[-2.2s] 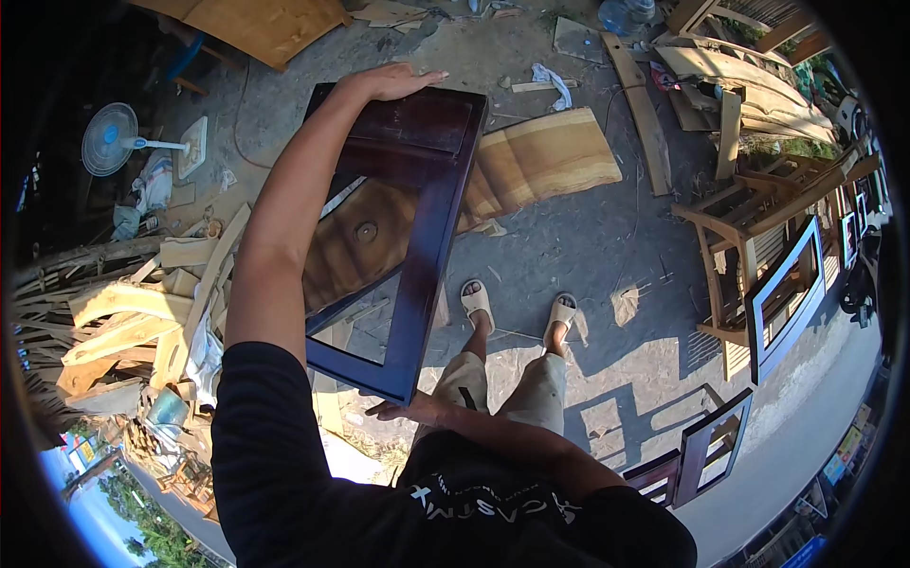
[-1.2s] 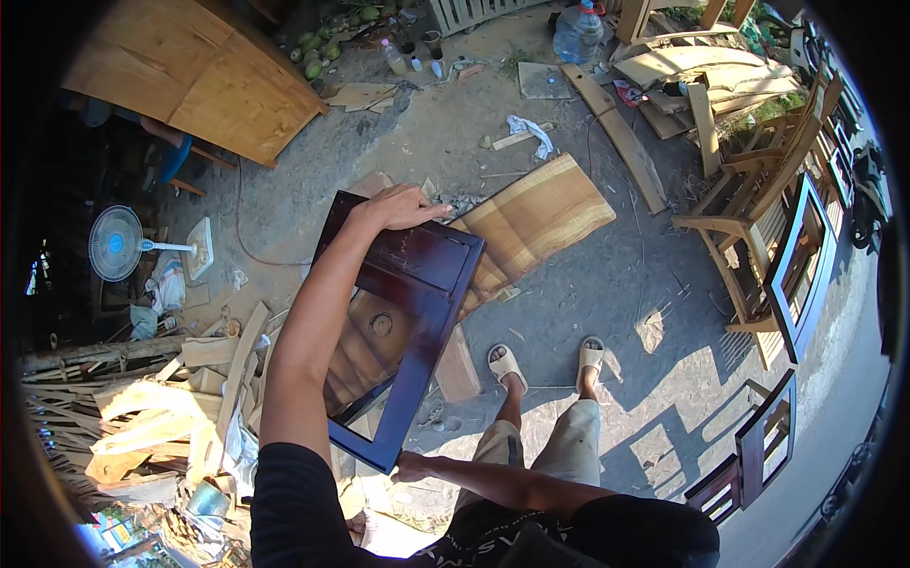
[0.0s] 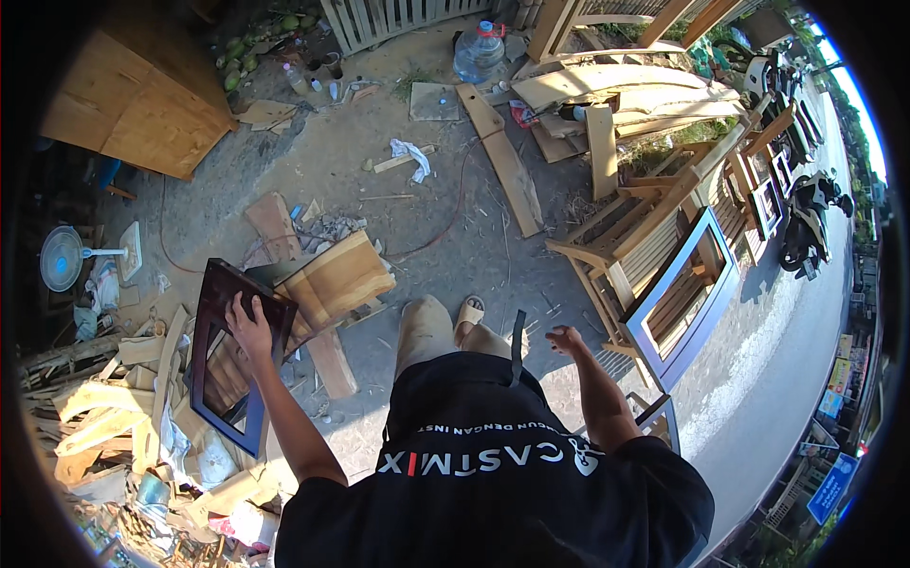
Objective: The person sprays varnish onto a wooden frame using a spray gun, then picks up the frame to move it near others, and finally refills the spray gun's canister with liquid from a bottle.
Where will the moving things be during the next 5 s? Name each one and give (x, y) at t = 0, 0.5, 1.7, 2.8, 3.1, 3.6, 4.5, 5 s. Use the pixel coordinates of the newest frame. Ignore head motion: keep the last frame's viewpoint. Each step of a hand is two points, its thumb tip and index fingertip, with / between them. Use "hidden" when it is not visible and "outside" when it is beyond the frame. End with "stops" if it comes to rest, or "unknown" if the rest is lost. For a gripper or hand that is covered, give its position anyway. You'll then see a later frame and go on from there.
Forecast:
spray gun with canister: hidden hidden hidden (542, 93) (455, 57) (326, 43) (307, 12) (298, 62)
round metal canister lid: hidden hidden hidden (560, 89) (456, 49) (316, 30) outside (290, 64)
left hand: (256, 296)/(240, 289) (276, 185)/(269, 180) (420, 174)/(404, 168) (480, 114)/(462, 97) (458, 51)/(434, 30) (338, 42)/(305, 40) (320, 12)/(278, 13) (313, 56)/(277, 71)
right hand: (547, 335)/(554, 329) (552, 244)/(557, 238) (528, 142)/(532, 156) (525, 100)/(532, 105) (454, 93)/(455, 89) (322, 27)/(312, 7) outside (308, 43)/(312, 36)

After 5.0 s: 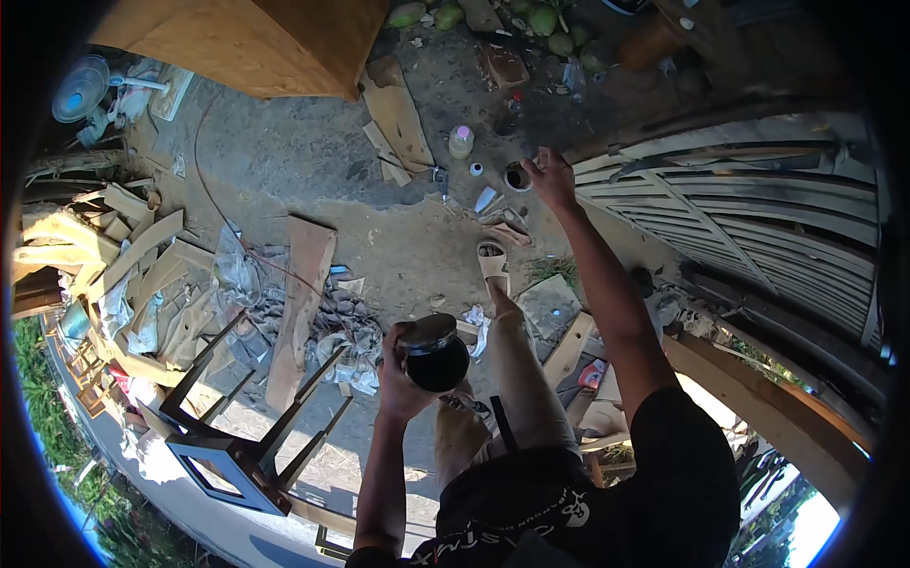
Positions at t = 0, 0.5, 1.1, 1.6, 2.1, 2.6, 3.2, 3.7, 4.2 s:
spray gun with canister: (437, 365) (462, 295) (461, 309) (458, 304) (443, 287) (415, 281) (454, 396) (519, 440) (536, 441)
round metal canister lid: (428, 332) (456, 274) (456, 286) (453, 283) (437, 268) (402, 254) (444, 363) (526, 417) (548, 418)
plastic bottle of dark liquid: (512, 139) (512, 139) (512, 139) (512, 139) (512, 139) (503, 154) (559, 385) (598, 435) (607, 443)
left hand: (460, 385)/(402, 326) (481, 313)/(435, 259) (476, 321)/(439, 272) (471, 317)/(433, 269) (458, 299)/(419, 256) (438, 293)/(378, 247) (481, 411)/(414, 353) (525, 453)/(494, 404) (542, 454)/(520, 406)
right hand: (512, 163)/(530, 148) (512, 101)/(516, 99) (516, 102)/(512, 94) (541, 104)/(550, 102) (499, 117)/(520, 90) (498, 175)/(489, 121) (575, 439)/(559, 373) (614, 479)/(614, 434) (634, 480)/(628, 442)

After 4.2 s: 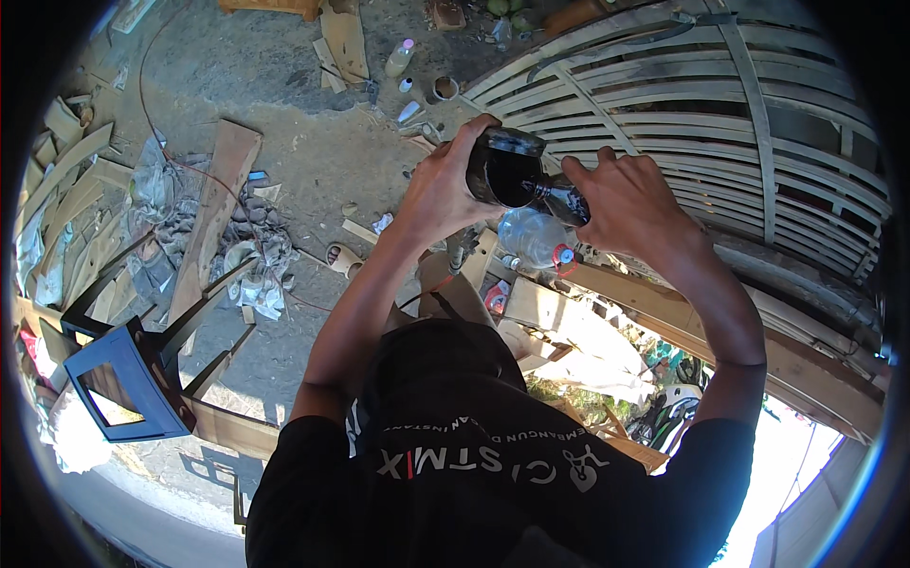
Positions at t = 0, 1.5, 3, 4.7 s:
spray gun with canister: (502, 176) (478, 192) (369, 140) (358, 164)
round metal canister lid: (513, 142) (485, 159) (355, 127) (345, 153)
plastic bottle of dark liquid: (562, 199) (541, 235) (446, 59) (446, 59)
left hand: (505, 206)/(492, 123) (486, 225)/(466, 141) (381, 155)/(340, 112) (373, 175)/(325, 143)
right hand: (599, 217)/(584, 171) (541, 247)/(542, 184) (459, 76)/(474, 66) (463, 49)/(469, 42)

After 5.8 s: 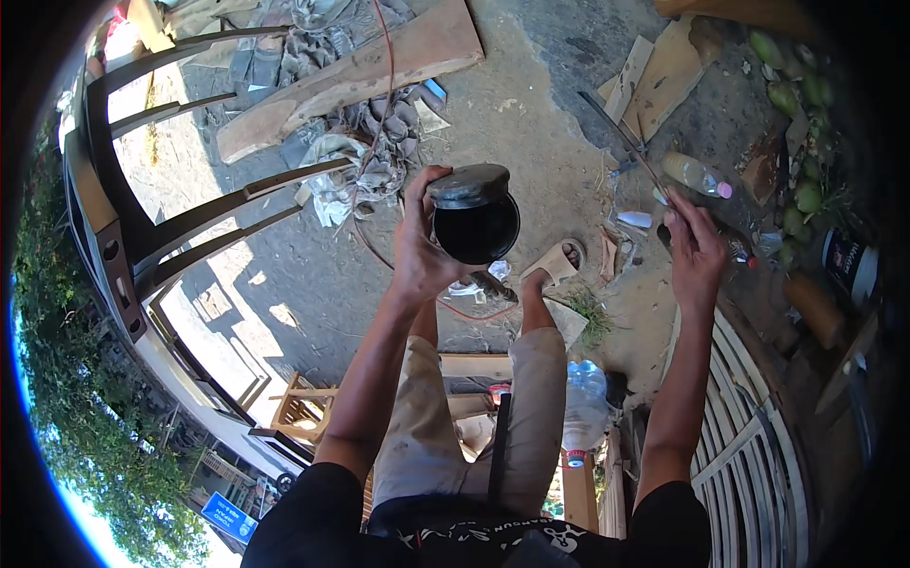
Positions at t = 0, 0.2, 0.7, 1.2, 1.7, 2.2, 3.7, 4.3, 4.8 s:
spray gun with canister: (476, 231) (465, 254) (322, 448) (240, 480) (237, 487) (234, 473) (442, 229) (444, 299) (277, 427)
round metal canister lid: (469, 185) (455, 195) (279, 413) (194, 459) (197, 473) (191, 455) (427, 193) (459, 248) (260, 465)
thin stirring stick: (626, 142) (578, 375) outside (211, 546) (216, 540) (229, 552) (667, 101) (753, 76) hidden
left hand: (501, 255)/(440, 167) (496, 286)/(422, 177) (381, 476)/(232, 380) (291, 510)/(170, 437) (284, 511)/(167, 449) (282, 499)/(160, 426) (478, 268)/(397, 171) (469, 329)/(428, 218) (330, 470)/(241, 349)
right hand: (675, 213)/(672, 194) (709, 394)/(714, 389) outside outside outside outside (666, 127)/(670, 126) (440, 298)/(480, 214) (277, 517)/(209, 508)

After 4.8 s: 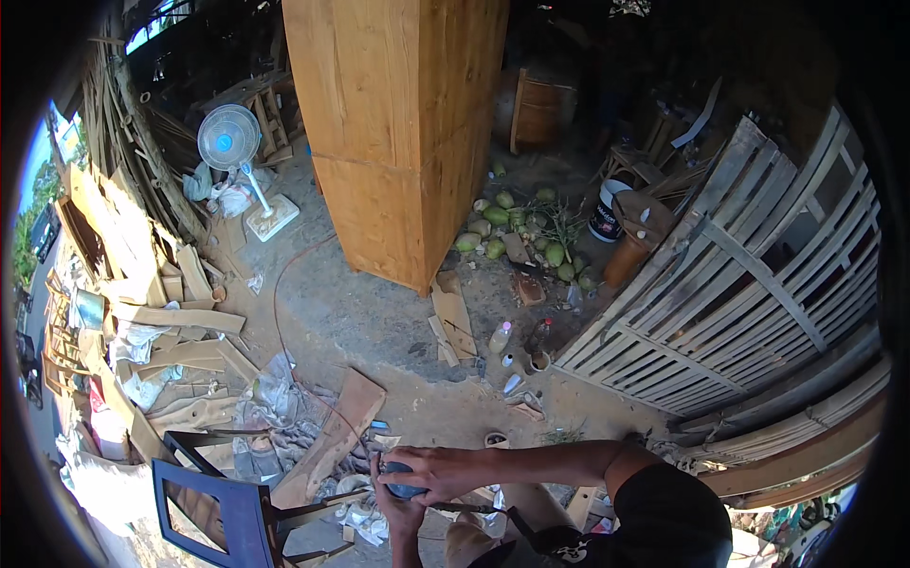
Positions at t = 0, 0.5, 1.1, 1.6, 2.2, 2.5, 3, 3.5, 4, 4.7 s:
spray gun with canister: (404, 487) (415, 539) outside outside outside outside outside outside outside (258, 485)
round metal canister lid: (401, 479) (414, 538) outside outside outside outside outside (263, 560) (241, 567) (223, 460)
left hand: (433, 486)/(377, 458) (440, 534)/(391, 511) outside outside outside outside outside outside outside outside
right hand: (419, 499)/(385, 479) (430, 556)/(395, 541) outside outside outside outside outside outside outside (282, 522)/(299, 508)

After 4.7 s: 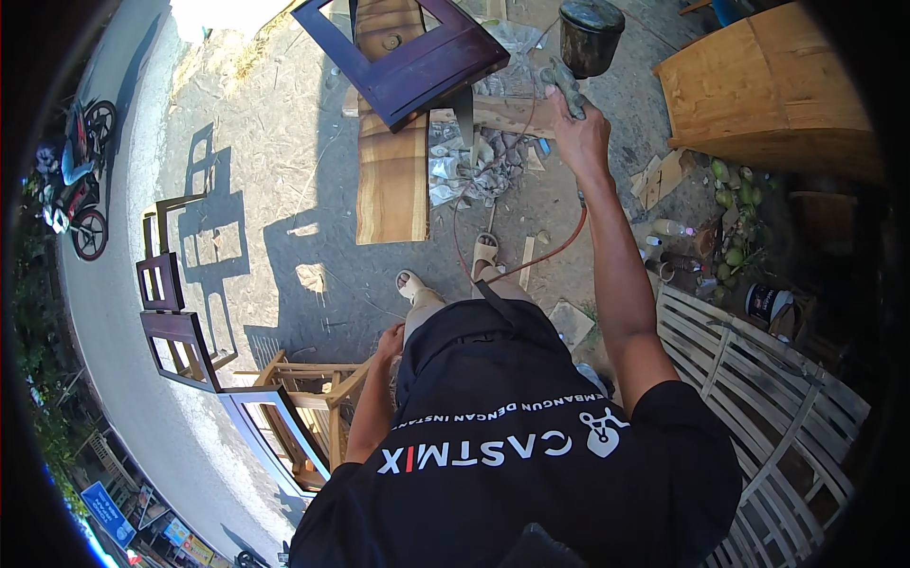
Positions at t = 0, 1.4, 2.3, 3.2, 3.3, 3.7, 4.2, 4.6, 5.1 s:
dark varnished wooden door frame: (401, 50) (401, 50) (401, 50) (411, 45) (407, 45) (407, 38) (371, 17) (381, 9) (409, 28)
spray gun with canister: (580, 57) (583, 89) (585, 122) (578, 233) (563, 231) (557, 229) (554, 244) (495, 292) (387, 294)
round metal canister lid: (591, 16) (607, 61) (614, 102) (618, 242) (600, 238) (587, 224) (585, 240) (534, 313) (407, 328)
left hand: (402, 324)/(405, 320) (391, 337)/(392, 334) (349, 317)/(373, 323) (382, 37)/(333, 59) (371, 40)/(329, 62) (366, 31)/(376, 43) (329, 16)/(319, 28) outside outside
right hand: (551, 91)/(561, 105) (547, 114)/(550, 124) (558, 159)/(547, 164) (518, 240)/(513, 238) (502, 237)/(504, 235) (503, 237)/(514, 236) (506, 252)/(510, 250) (439, 279)/(435, 278) (344, 267)/(341, 263)

